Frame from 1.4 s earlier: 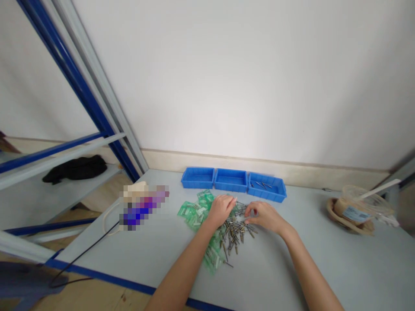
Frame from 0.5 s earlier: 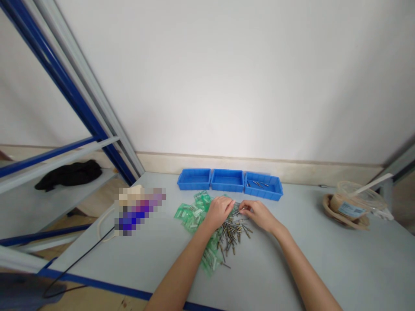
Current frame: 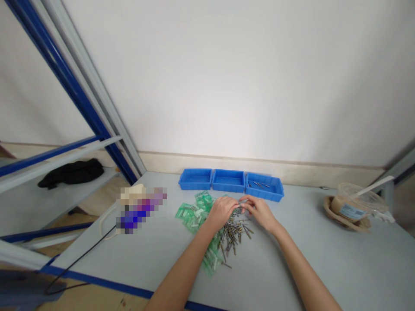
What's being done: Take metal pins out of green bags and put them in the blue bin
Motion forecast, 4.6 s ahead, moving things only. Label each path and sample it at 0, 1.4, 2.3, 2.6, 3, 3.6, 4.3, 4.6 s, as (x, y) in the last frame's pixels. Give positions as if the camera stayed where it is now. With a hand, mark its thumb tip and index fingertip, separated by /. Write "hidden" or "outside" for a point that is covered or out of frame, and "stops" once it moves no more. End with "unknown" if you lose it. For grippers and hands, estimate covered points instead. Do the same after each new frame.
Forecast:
small metal pin: (239, 203) (240, 203) (240, 204) (241, 205) (241, 204) (241, 204) (256, 183) hidden
right hand: (242, 204)/(239, 203) (242, 204)/(241, 206) (242, 203)/(242, 209) (242, 203)/(243, 208) (242, 204)/(242, 209) (243, 202)/(244, 211) (259, 185)/(257, 187) (244, 213)/(245, 212)

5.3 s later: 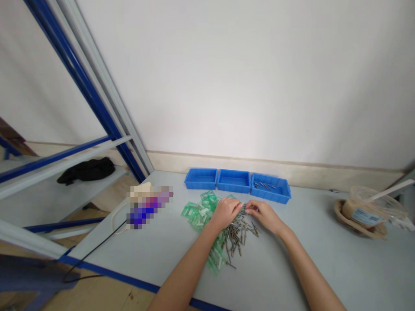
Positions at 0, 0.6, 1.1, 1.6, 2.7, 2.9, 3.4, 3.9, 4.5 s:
right hand: (246, 211)/(246, 213) (245, 210)/(248, 203) (248, 205)/(249, 211) stops

